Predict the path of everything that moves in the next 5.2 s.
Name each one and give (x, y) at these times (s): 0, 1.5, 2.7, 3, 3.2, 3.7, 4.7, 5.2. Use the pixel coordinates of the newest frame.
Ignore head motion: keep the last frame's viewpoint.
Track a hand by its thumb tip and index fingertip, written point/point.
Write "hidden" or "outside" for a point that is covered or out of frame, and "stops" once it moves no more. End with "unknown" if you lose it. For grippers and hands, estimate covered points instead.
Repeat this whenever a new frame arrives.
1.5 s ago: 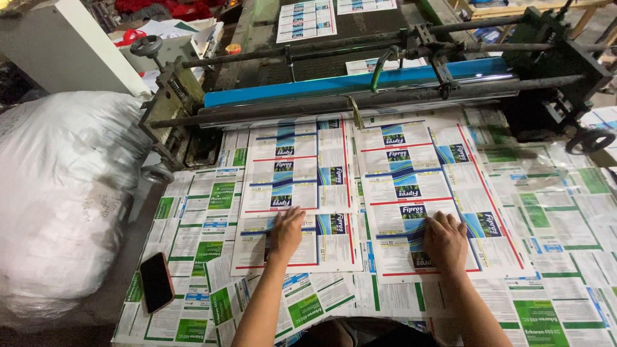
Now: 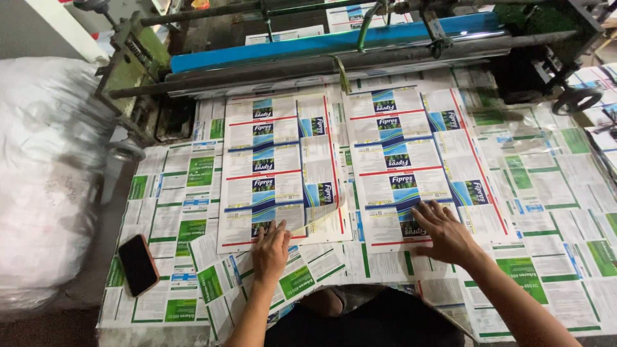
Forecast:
printed Fipros sheet: (421, 164) (421, 164) (419, 192) (434, 172) (424, 179) (420, 142) (375, 9) (375, 9)
printed Fipros sheet: (280, 169) (280, 169) (280, 169) (280, 169) (280, 169) (280, 169) (292, 169) (281, 167)
left hand: (291, 233)/(284, 222) (284, 235)/(281, 231) (284, 241)/(281, 235) (284, 240)/(281, 228) (286, 238)/(283, 223) (288, 236)/(285, 222) (275, 228)/(274, 223) (280, 241)/(285, 230)
right hand: (411, 250)/(412, 208) (411, 293)/(413, 234) (411, 289)/(405, 269) (464, 246)/(447, 230) (415, 279)/(413, 255) (407, 222)/(400, 205) (398, 195)/(405, 170) (403, 195)/(406, 178)

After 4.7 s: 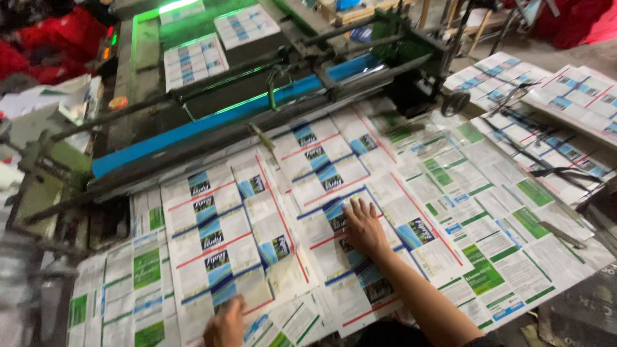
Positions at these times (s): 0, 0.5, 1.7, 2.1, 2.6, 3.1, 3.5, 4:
printed Fipros sheet: (236, 241) (217, 247) (213, 185) stops
printed Fipros sheet: (386, 246) (386, 246) (386, 246) (386, 246) (386, 246) (386, 246) (348, 230) (339, 185)
printed Fipros sheet: hidden hidden (244, 264) (244, 264) (218, 244) (219, 244) stops
left hand: (242, 305)/(240, 300) (248, 319)/(249, 305) (255, 332)/(247, 299) (252, 319)/(244, 297) (225, 305)/(230, 298) (231, 310)/(239, 299) (231, 313)/(239, 297) (237, 311)/(240, 298)
right hand: (347, 229)/(345, 206) (351, 229)/(348, 212) (346, 232)/(347, 213) (345, 226)/(345, 212) (387, 325)/(373, 277) (393, 325)/(384, 291) (404, 312)/(388, 290) (374, 246)/(358, 236)

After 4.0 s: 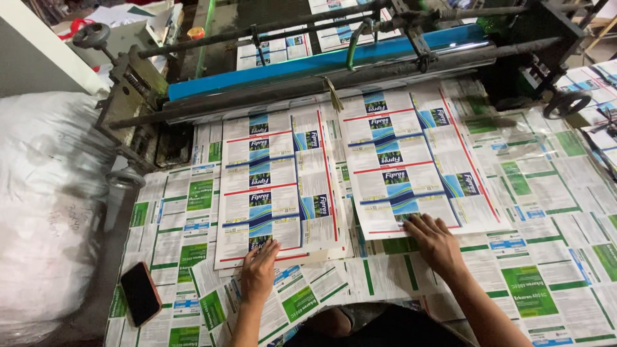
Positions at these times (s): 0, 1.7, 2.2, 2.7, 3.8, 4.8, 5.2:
printed Fipros sheet: (416, 162) (376, 36) (376, 36) (376, 36) hidden hidden hidden
printed Fipros sheet: (278, 188) (270, 171) (278, 158) (282, 144) hidden hidden hidden
printed Fipros sheet: hidden hidden hidden (288, 222) (272, 188) (331, 203) (399, 184)
left hand: (272, 254)/(277, 244) (268, 244)/(276, 234) (262, 223)/(261, 202) unknown
right hand: (421, 234)/(408, 220) (415, 208)/(415, 196) (413, 207)/(414, 196) (395, 213)/(396, 200) (324, 255)/(325, 243) (381, 260)/(362, 242) (438, 244)/(421, 228)

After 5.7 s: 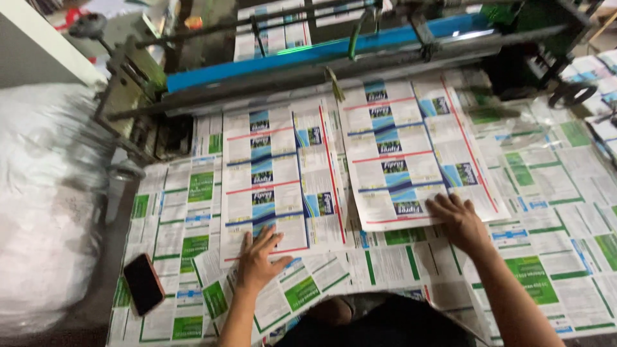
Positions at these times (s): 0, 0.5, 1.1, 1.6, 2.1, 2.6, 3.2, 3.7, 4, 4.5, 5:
printed Fipros sheet: (415, 154) (410, 152) (422, 147) (416, 154) (411, 134) (381, 14) stops
printed Fipros sheet: (280, 178) (280, 178) (280, 178) (280, 178) (280, 178) (280, 179) (264, 182) (266, 179) (277, 172) (283, 154) (286, 31)
left hand: (292, 258)/(281, 235) (289, 261)/(279, 237) (282, 262)/(274, 232) (288, 259)/(281, 236) (288, 259)/(281, 233) (285, 251)/(282, 235) (265, 240)/(272, 231) (275, 242)/(279, 231) (273, 229)/(281, 216) (288, 217)/(285, 199) (290, 242)/(289, 231)
right hand: (442, 218)/(428, 200) (446, 230)/(438, 217) (456, 207)/(444, 205) (455, 233)/(439, 222) (435, 199)/(424, 185) (433, 199)/(431, 182) (431, 198)/(430, 183) (426, 199)/(427, 185) (428, 200)/(432, 185) (427, 201)/(430, 186) (415, 246)/(423, 219)

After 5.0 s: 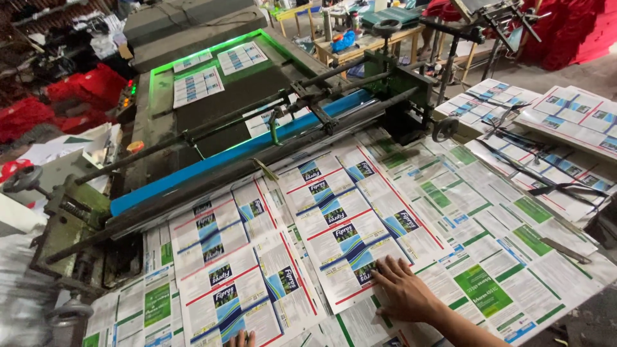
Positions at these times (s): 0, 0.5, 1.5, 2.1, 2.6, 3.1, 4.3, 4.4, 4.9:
printed Fipros sheet: (359, 220) (363, 230) (357, 225) (349, 204) (340, 190) (262, 126) stops
printed Fipros sheet: (253, 294) (253, 294) (233, 284) (254, 295) (251, 290) (248, 284) (200, 268) (202, 267) (204, 252)
left hand: (270, 331)/(266, 318) outside/(257, 337) outside outside unknown
right hand: (377, 290)/(374, 261) (387, 335)/(377, 287) (408, 301)/(381, 286) (372, 265)/(364, 252) (355, 241)/(350, 225) (359, 241)/(357, 221) (363, 238)/(360, 224) stops

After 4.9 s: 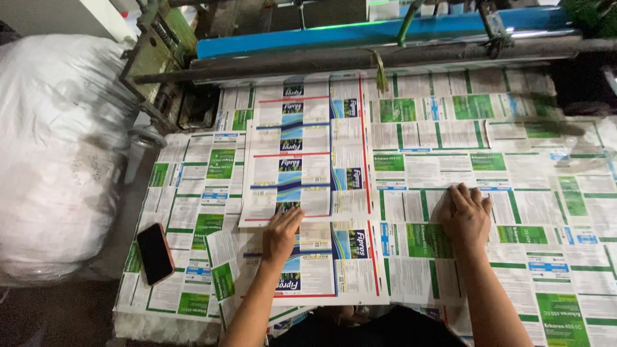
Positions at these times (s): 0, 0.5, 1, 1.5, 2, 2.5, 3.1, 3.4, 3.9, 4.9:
printed Fipros sheet: (306, 152) (313, 141) (319, 120) (337, 15) stops
printed Fipros sheet: (318, 262) (318, 262) (318, 262) (318, 262) (312, 218) (315, 211) (421, 234) (452, 201) (460, 166) (443, 128)
printed Fipros sheet: hidden hidden hidden hidden hidden (294, 299) (294, 209) (302, 200) (306, 199) (298, 187)
left hand: (291, 220)/(301, 211) (290, 207)/(303, 197) (298, 185)/(308, 178) (329, 318)/(324, 276) (323, 296)/(329, 290) outside (310, 294)/(318, 284) (302, 270)/(308, 268) (315, 287)/(308, 266) (293, 265)/(296, 264)
right hand: (450, 199)/(453, 188) (450, 200)/(453, 188) (451, 199)/(455, 186) (450, 201)/(455, 188) (362, 322)/(361, 290) (365, 294)/(366, 290) (489, 318)/(480, 305) (485, 303)/(474, 274) (481, 253)/(474, 231) (471, 216)/(470, 195)

